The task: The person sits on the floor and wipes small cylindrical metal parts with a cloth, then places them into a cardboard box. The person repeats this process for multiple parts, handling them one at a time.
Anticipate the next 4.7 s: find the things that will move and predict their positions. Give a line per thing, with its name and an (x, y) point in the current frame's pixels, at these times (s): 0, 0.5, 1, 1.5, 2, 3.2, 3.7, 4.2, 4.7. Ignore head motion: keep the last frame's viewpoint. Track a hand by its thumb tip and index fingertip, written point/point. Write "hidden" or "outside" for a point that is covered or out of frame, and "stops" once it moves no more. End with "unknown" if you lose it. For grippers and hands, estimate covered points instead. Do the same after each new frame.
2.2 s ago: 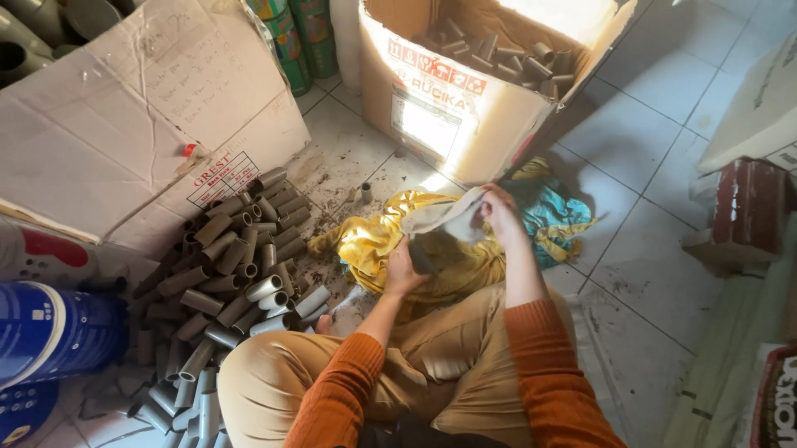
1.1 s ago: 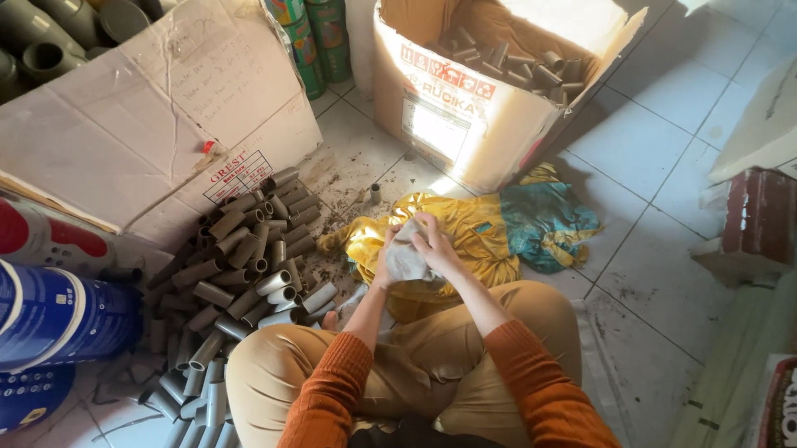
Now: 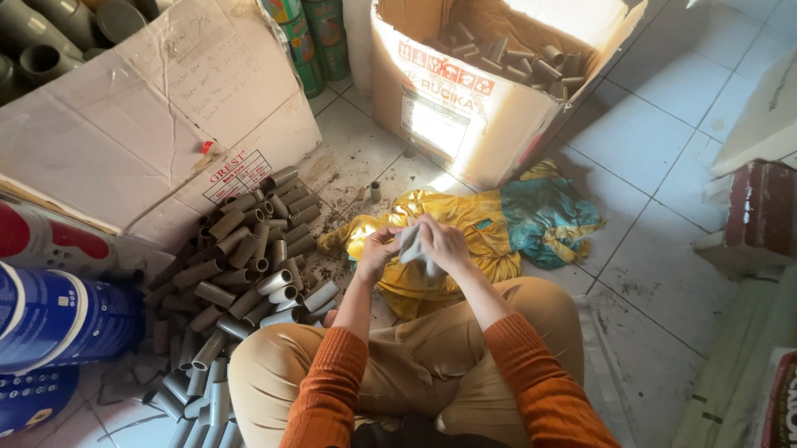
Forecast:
light grey rag: (417, 246) (448, 235) (429, 250) (426, 247) (430, 247) (416, 251) (410, 250) (416, 230) (426, 249)
short grey pipe coupling: (395, 233) (403, 227) (401, 231) (402, 227) (391, 224) (396, 232) (367, 227) (407, 229) (407, 242)
left hand: (410, 239)/(403, 230) (408, 234)/(394, 225) (391, 226)/(392, 223) (391, 222)/(393, 222) (380, 219)/(380, 221) (409, 241)/(402, 218) (364, 218)/(370, 221) (417, 230)/(425, 239) (426, 259)/(409, 239)
right hand: (420, 227)/(416, 228) (462, 197)/(462, 206) (417, 257)/(420, 236) (426, 219)/(437, 210) (454, 225)/(454, 227) (416, 254)/(411, 246) (417, 248)/(421, 249) (417, 220)/(417, 218) (412, 236)/(417, 231)

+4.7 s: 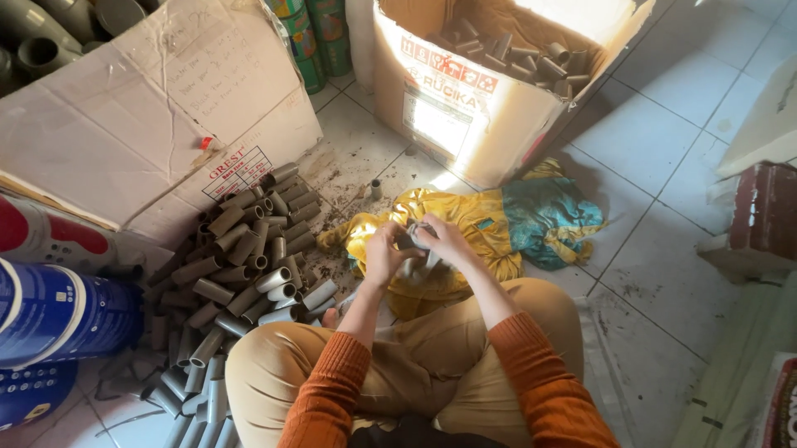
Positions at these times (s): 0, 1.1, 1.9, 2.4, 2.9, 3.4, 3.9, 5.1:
light grey rag: (425, 249) (441, 257) (411, 251) (411, 251) (442, 253) (512, 202) stops
yellow and teal cloth: (476, 234) (476, 234) (476, 234) (476, 234) (476, 234) (420, 231) (406, 249) (414, 243)
short grey pipe coupling: (406, 240) (416, 232) (569, 64) hidden hidden hidden hidden hidden
short grey pipe coupling: hidden hidden hidden hidden hidden (256, 185) (306, 223) (342, 208)
left hand: (426, 257)/(408, 237) (424, 243)/(417, 222) (395, 236)/(393, 227) (339, 212)/(335, 206) (267, 197)/(269, 198) (284, 192)/(276, 191) (316, 221)/(313, 226) (336, 217)/(342, 221)
right hand: (412, 234)/(417, 229) (463, 231)/(461, 220) (564, 76)/(567, 67) (441, 236)/(436, 216) (467, 244)/(468, 247) (361, 258)/(363, 245) (348, 205)/(351, 202) (339, 202)/(351, 182)

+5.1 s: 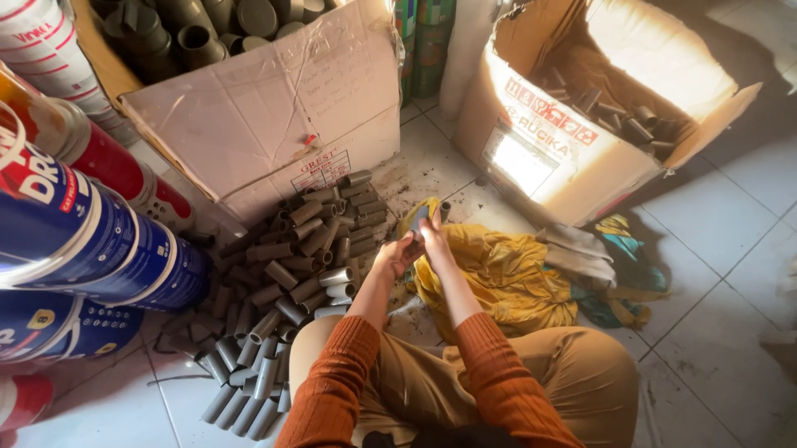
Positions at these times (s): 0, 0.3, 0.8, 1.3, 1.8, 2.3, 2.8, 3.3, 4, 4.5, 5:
short grey pipe coupling: (418, 224) (407, 240) (409, 224) (410, 226) (402, 211) (399, 226) (370, 216) (472, 255) (501, 280) stops
short grey pipe coupling: hidden hidden hidden hidden hidden hidden hidden (383, 221) (384, 234) (398, 227) (387, 228)
left hand: (413, 231)/(414, 236) (413, 235)/(415, 242) (409, 239)/(393, 232) (400, 217)/(394, 225) (410, 218)/(392, 200) (405, 238)/(404, 218) (384, 218)/(359, 217) (392, 226)/(379, 221) (386, 249)/(377, 235) (406, 237)/(398, 226) (390, 227)/(386, 225)
right hand: (422, 219)/(434, 202) (411, 221)/(424, 207) (428, 240)/(422, 220) (418, 243)/(415, 226) (418, 248)/(412, 238) (413, 236)/(408, 226) (416, 246)/(418, 232) (481, 265)/(474, 248) (402, 227)/(411, 227) (420, 221)/(424, 216) (447, 220)/(451, 217)

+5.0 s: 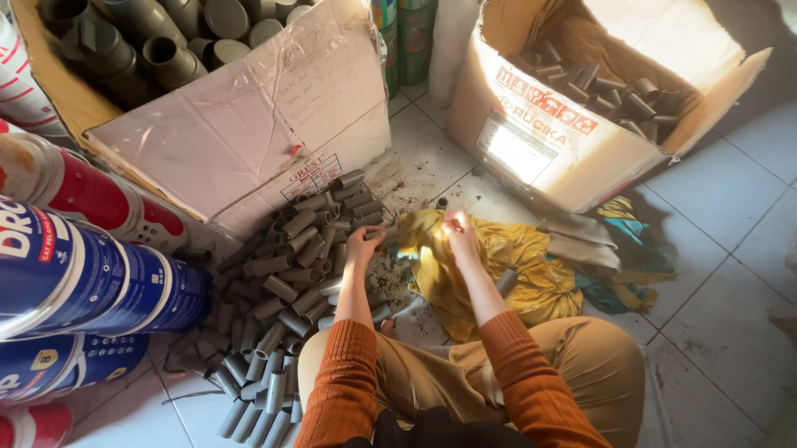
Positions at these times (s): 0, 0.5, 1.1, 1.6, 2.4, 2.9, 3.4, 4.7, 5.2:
short grey pipe coupling: (380, 234) (373, 227) (384, 241) (381, 231) (389, 228) (359, 229) (391, 223) (396, 231) (388, 227)
left hand: (383, 233)/(379, 230) (379, 227)/(369, 226) (381, 222)/(377, 226) (384, 219)/(370, 216) (385, 218)/(385, 224) (368, 219)/(347, 229) (400, 220)/(397, 216) (409, 242)/(397, 225) (403, 242)/(390, 220)
right hand: (442, 220)/(445, 215) (408, 234)/(410, 232) (400, 268)/(396, 255) (409, 270)/(402, 267) (406, 225)/(408, 201) (415, 223)/(422, 195) (400, 216)/(403, 215) (409, 215)/(405, 216) (392, 231)/(396, 207)

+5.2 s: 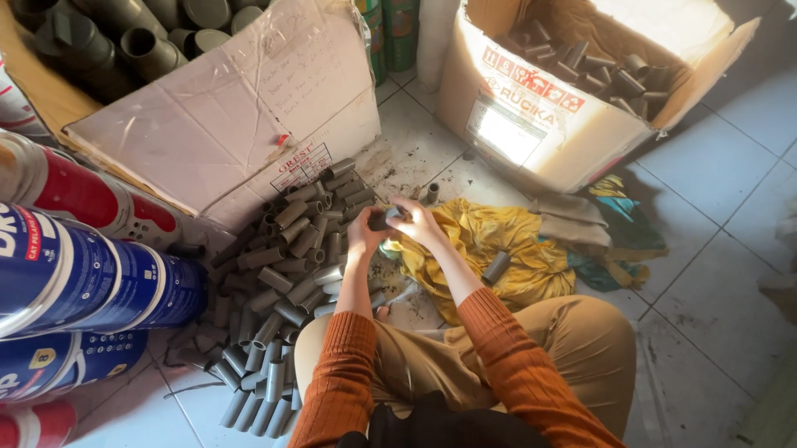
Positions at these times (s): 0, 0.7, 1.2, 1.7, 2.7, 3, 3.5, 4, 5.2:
short grey pipe coupling: (381, 219) (490, 228) (512, 246) stops
short grey pipe coupling: hidden hidden (357, 243) (360, 214) (389, 209) (386, 201) (379, 213) (364, 210) (374, 216)
left hand: (397, 233)/(383, 212) (379, 267)/(374, 261) (363, 257)/(362, 257) (367, 213)/(361, 211) (384, 215)/(389, 217) (380, 212)/(386, 214) (382, 212)/(388, 223) (374, 207)/(362, 209) (379, 210)/(370, 203)
right hand: (385, 223)/(389, 198) (478, 233)/(488, 222) (380, 242)/(389, 243) (382, 214)/(382, 211) (400, 195)/(402, 195) (390, 205)/(394, 198) (390, 222)/(394, 204) (398, 226)/(395, 214) (389, 235)/(396, 233)

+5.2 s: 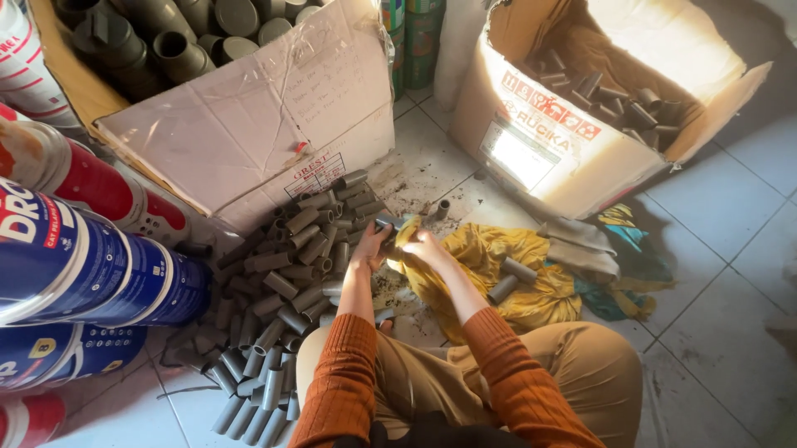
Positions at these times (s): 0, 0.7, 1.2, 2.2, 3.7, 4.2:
light grey rag: (582, 248) (582, 248) (582, 248) (582, 248) (562, 279) (544, 294)
yellow and teal cloth: (519, 264) (524, 264) (522, 264) (517, 276) (553, 309) (553, 309)
short grey pipe coupling: (384, 230) (388, 233) (383, 240) (372, 226) (542, 267) (534, 264)
left hand: (389, 225)/(380, 217) (393, 244)/(389, 225) (393, 251)/(388, 233) (378, 225)/(350, 205) (551, 279)/(548, 226) (541, 290)/(543, 262)
right hand: (397, 250)/(404, 249) (413, 243)/(421, 238) (414, 256)/(413, 252) (423, 265)/(424, 260) (569, 245)/(568, 231) (544, 247)/(540, 249)

